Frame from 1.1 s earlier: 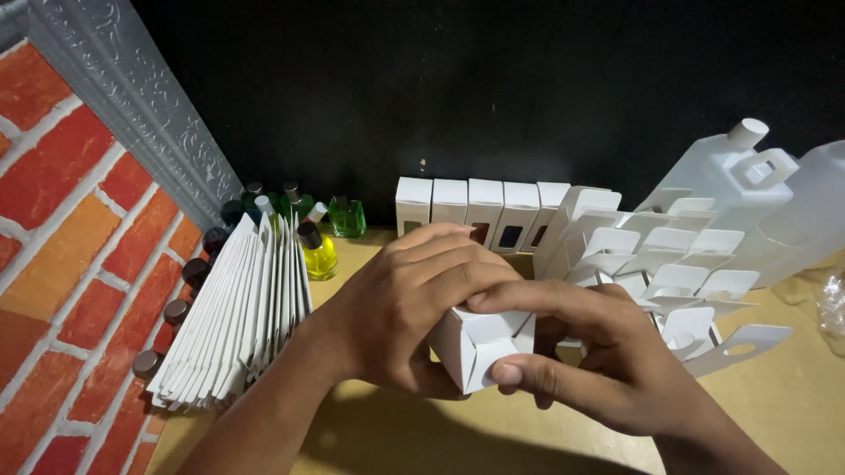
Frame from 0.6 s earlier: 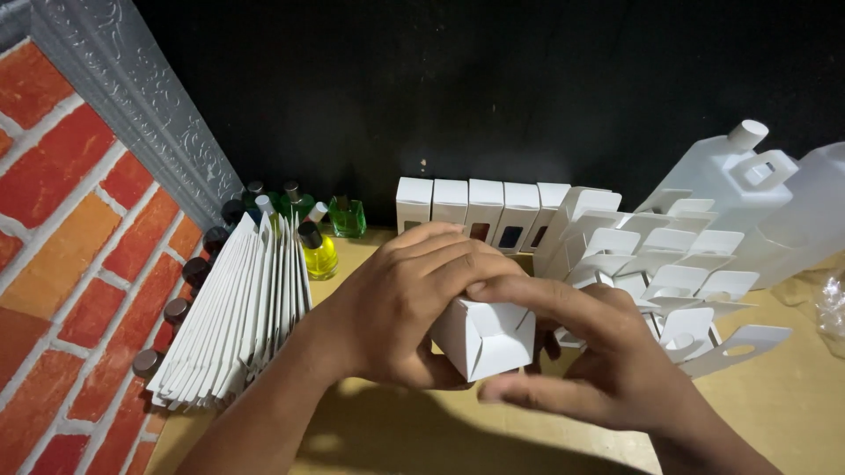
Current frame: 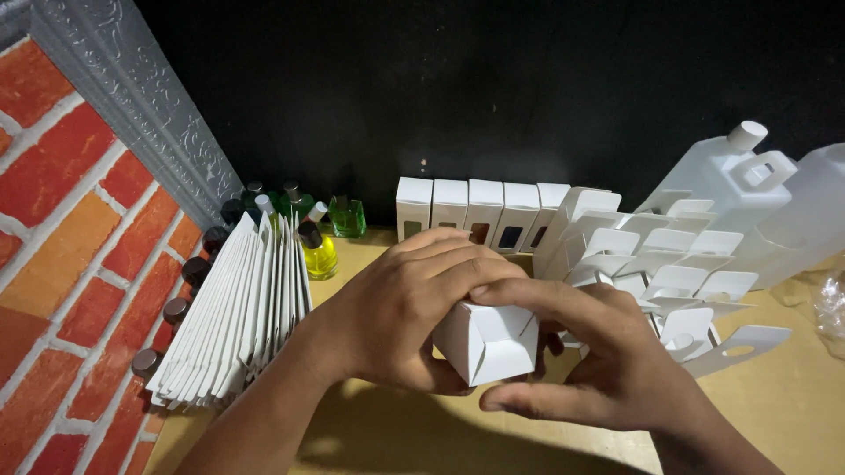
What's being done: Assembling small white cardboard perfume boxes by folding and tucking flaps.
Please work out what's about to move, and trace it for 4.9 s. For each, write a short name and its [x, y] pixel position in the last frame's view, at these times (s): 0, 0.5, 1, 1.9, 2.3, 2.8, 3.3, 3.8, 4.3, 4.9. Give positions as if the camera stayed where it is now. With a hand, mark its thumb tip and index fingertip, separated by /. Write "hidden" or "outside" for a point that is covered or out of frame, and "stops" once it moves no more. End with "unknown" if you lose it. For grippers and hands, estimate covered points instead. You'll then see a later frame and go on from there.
small white cardboard perfume box: [486, 340] [512, 312] [496, 264] [502, 283] [537, 268] [516, 277] [519, 233] [500, 250] [528, 309] [531, 311]
left hand: [475, 377]/[515, 282] [504, 365]/[521, 249] [469, 285]/[470, 206] [464, 296]/[488, 230] [404, 256]/[466, 187] [425, 239]/[471, 169] [482, 269]/[399, 128] [484, 307]/[473, 214] [497, 356]/[511, 258] [495, 365]/[509, 256]
right hand: [488, 408]/[485, 298] [532, 375]/[559, 265] [550, 314]/[576, 237] [541, 350]/[548, 235] [576, 330]/[645, 237] [537, 346]/[537, 252] [524, 308]/[564, 222] [514, 323]/[544, 233] [520, 357]/[550, 271] [537, 361]/[558, 274]

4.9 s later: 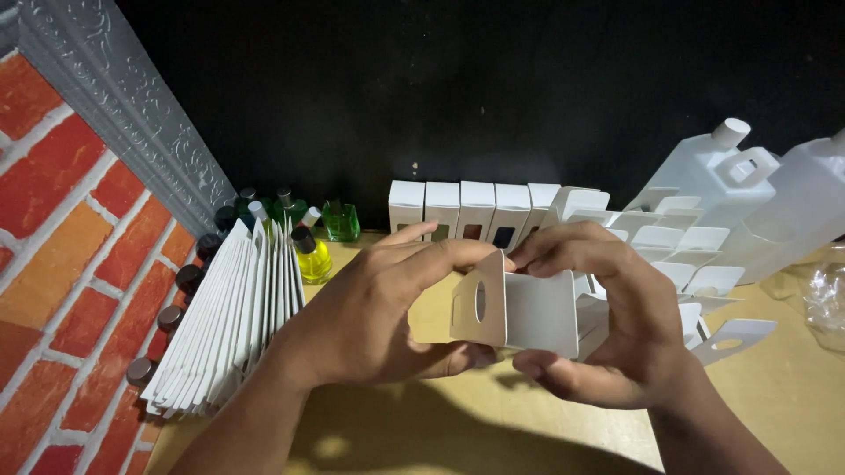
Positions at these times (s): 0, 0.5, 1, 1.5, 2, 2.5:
small white cardboard perfume box: [518, 309] [515, 308] [513, 306] [515, 304] [512, 328] [488, 304]
left hand: [484, 363]/[495, 255] [485, 361]/[495, 255] [488, 356]/[497, 255] [483, 350]/[502, 240] [475, 352]/[506, 224] [468, 307]/[498, 206]
right hand: [525, 358]/[543, 271] [526, 354]/[543, 275] [527, 343]/[532, 270] [521, 349]/[534, 272] [518, 400]/[533, 286] [518, 339]/[548, 292]

